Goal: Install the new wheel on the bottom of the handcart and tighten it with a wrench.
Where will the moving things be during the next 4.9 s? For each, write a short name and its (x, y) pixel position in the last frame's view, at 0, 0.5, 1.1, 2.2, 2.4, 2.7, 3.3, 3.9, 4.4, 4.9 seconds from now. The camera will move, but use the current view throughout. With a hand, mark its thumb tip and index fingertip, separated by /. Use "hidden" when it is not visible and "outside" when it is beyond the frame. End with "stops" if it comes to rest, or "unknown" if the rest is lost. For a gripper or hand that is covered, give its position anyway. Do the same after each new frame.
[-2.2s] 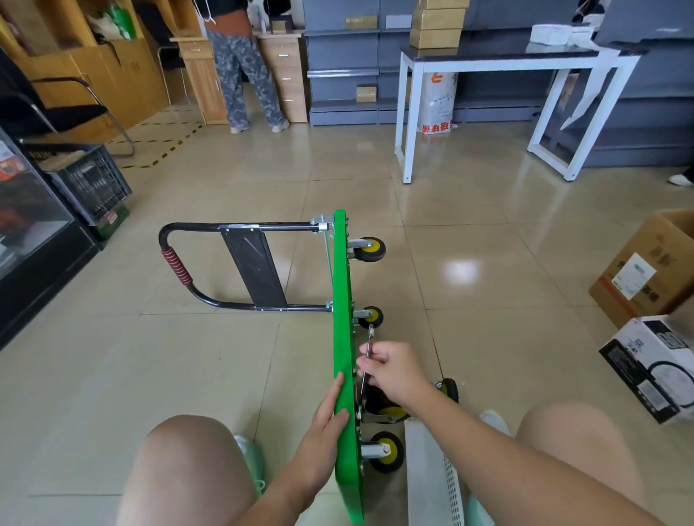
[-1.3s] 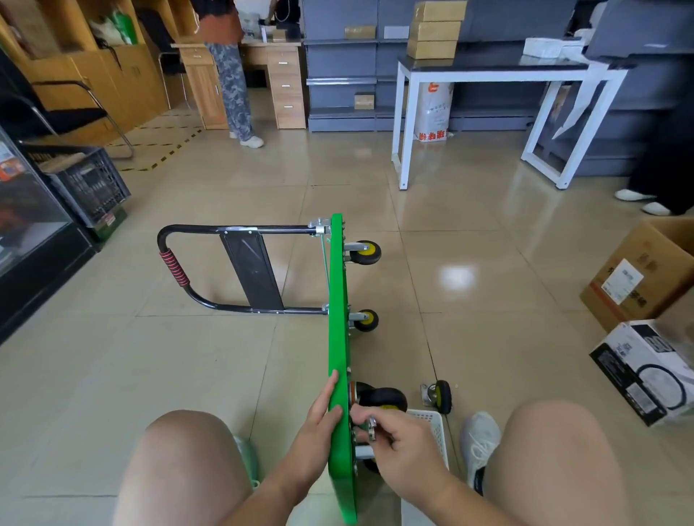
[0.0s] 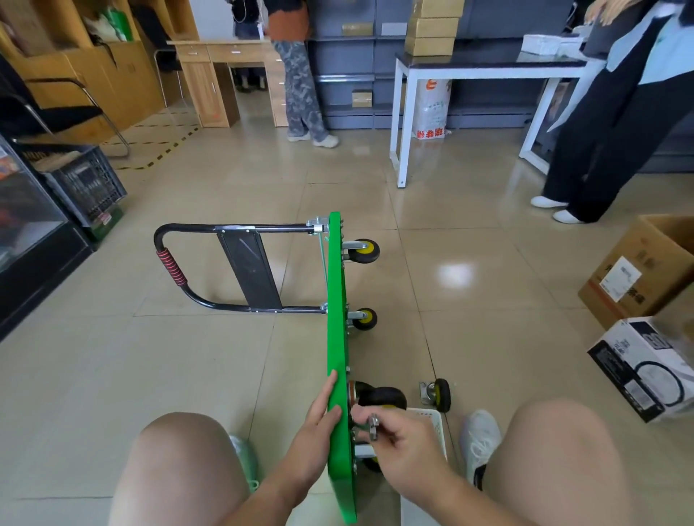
silver open-end wrench: (371, 424) (355, 435) (370, 361) (356, 365) (363, 362) (379, 389) (364, 449) (351, 432) (357, 365) (378, 409)
right hand: (370, 426)/(351, 414) (362, 425)/(341, 415) (364, 355)/(363, 341) (350, 358)/(346, 352) (359, 352)/(357, 342) (371, 400)/(365, 387) (370, 441)/(350, 427) (355, 426)/(340, 422) (350, 359)/(347, 349) (368, 418)/(359, 402)

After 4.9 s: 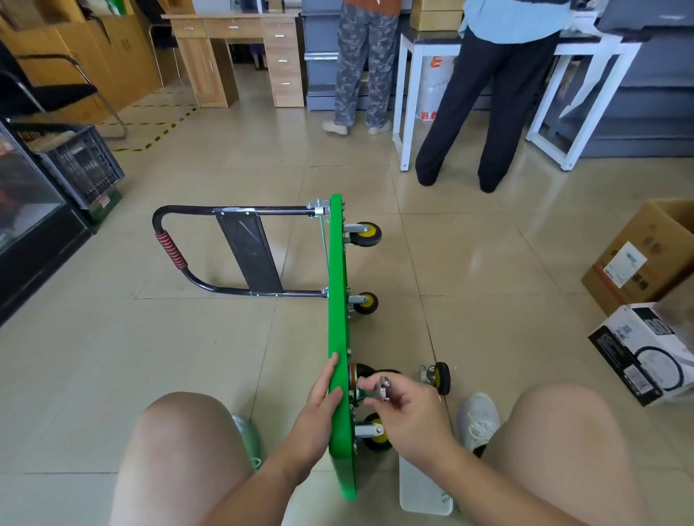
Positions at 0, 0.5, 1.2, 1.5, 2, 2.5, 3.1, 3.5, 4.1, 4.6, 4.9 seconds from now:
silver open-end wrench: (378, 390) (358, 361) (379, 380) (365, 407) (366, 353) (378, 368) (384, 381) (361, 372) (372, 341) (372, 384) (361, 380)
right hand: (368, 399)/(360, 383) (350, 370)/(342, 361) (368, 392)/(360, 376) (364, 407)/(346, 392) (362, 344)/(361, 333) (370, 378)/(364, 365) (375, 393)/(368, 379) (354, 381)/(345, 370) (368, 331)/(368, 322) (362, 396)/(353, 381) (355, 391)/(343, 377)

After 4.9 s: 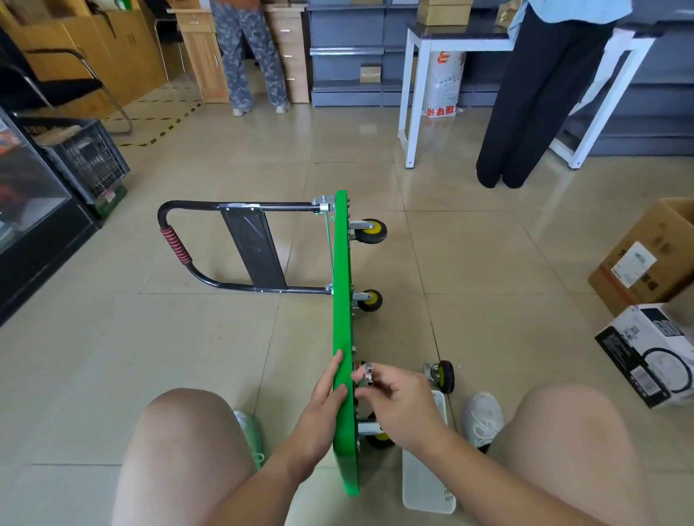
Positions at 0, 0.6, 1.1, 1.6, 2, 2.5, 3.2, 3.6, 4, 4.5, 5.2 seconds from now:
silver open-end wrench: (367, 377) (366, 347) (381, 373) (361, 359) (378, 342) (379, 377) (361, 366) (368, 348) (383, 358) (361, 389) (362, 368)
right hand: (360, 389)/(349, 375) (358, 339)/(358, 329) (370, 385)/(364, 369) (355, 369)/(348, 360) (374, 334)/(375, 325) (369, 393)/(364, 378) (355, 378)/(344, 364) (364, 340)/(363, 330) (374, 371)/(370, 359) (358, 397)/(347, 386) (355, 379)/(347, 365)

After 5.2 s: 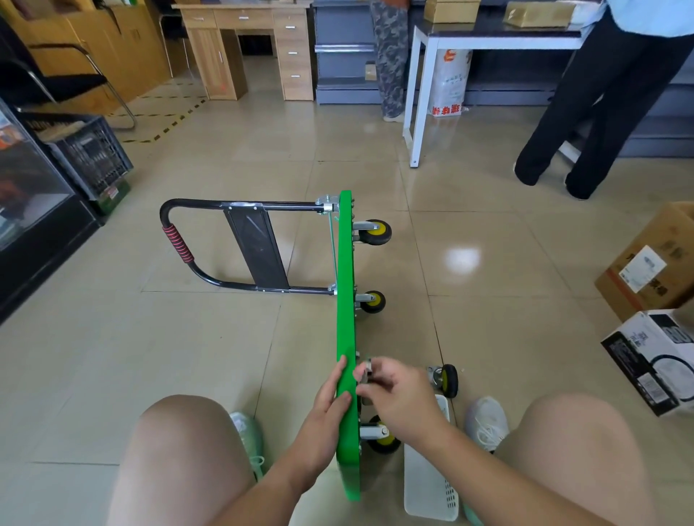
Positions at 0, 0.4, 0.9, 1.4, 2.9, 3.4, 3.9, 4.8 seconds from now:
silver open-end wrench: (365, 375) (370, 353) (385, 353) (369, 399) (373, 390) (363, 353) (380, 341) (367, 358)
right hand: (358, 386)/(351, 373) (364, 335)/(361, 333) (384, 337)/(382, 328) (362, 404)/(350, 387) (367, 404)/(357, 390) (354, 350)/(352, 353) (379, 326)/(378, 316) (357, 364)/(350, 356)

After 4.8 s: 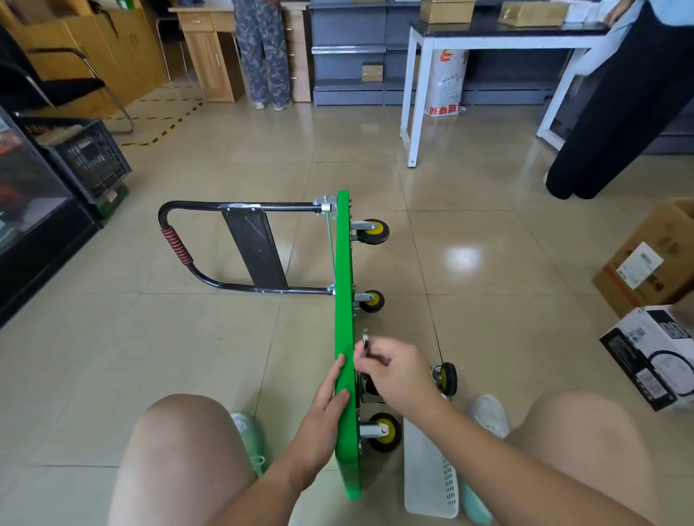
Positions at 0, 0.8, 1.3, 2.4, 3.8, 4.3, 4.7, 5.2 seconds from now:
silver open-end wrench: (364, 356) (386, 354) (370, 384) (376, 338) (361, 347) (372, 370) (368, 376) (360, 352)
right hand: (355, 361)/(348, 353) (378, 357)/(375, 345) (362, 394)/(355, 376) (372, 323)/(370, 312) (353, 335)/(352, 328) (365, 381)/(359, 370) (361, 387)/(353, 380) (351, 353)/(345, 347)

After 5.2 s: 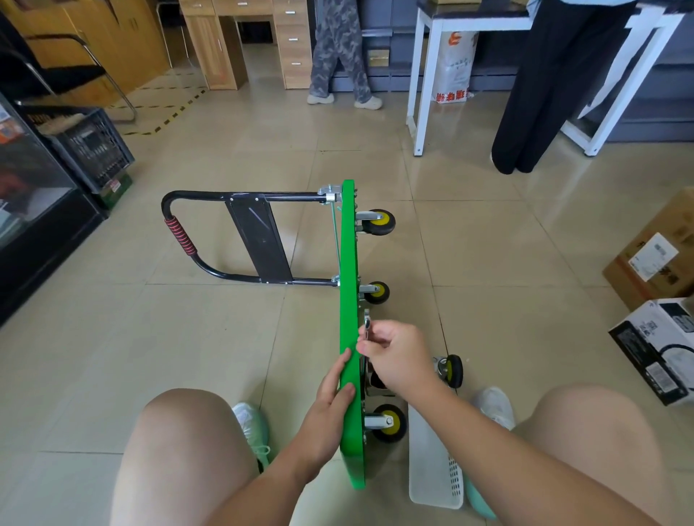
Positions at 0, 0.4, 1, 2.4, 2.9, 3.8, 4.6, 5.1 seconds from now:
silver open-end wrench: (367, 346) (369, 345) (369, 343) (432, 404) (428, 458) (381, 451) (374, 455) (373, 455)
right hand: (357, 346)/(350, 340) (362, 340)/(358, 332) (362, 330)/(359, 324) (429, 374)/(435, 378) (441, 479)/(422, 474) (382, 454)/(369, 460) (373, 458)/(360, 452) (369, 457)/(360, 456)

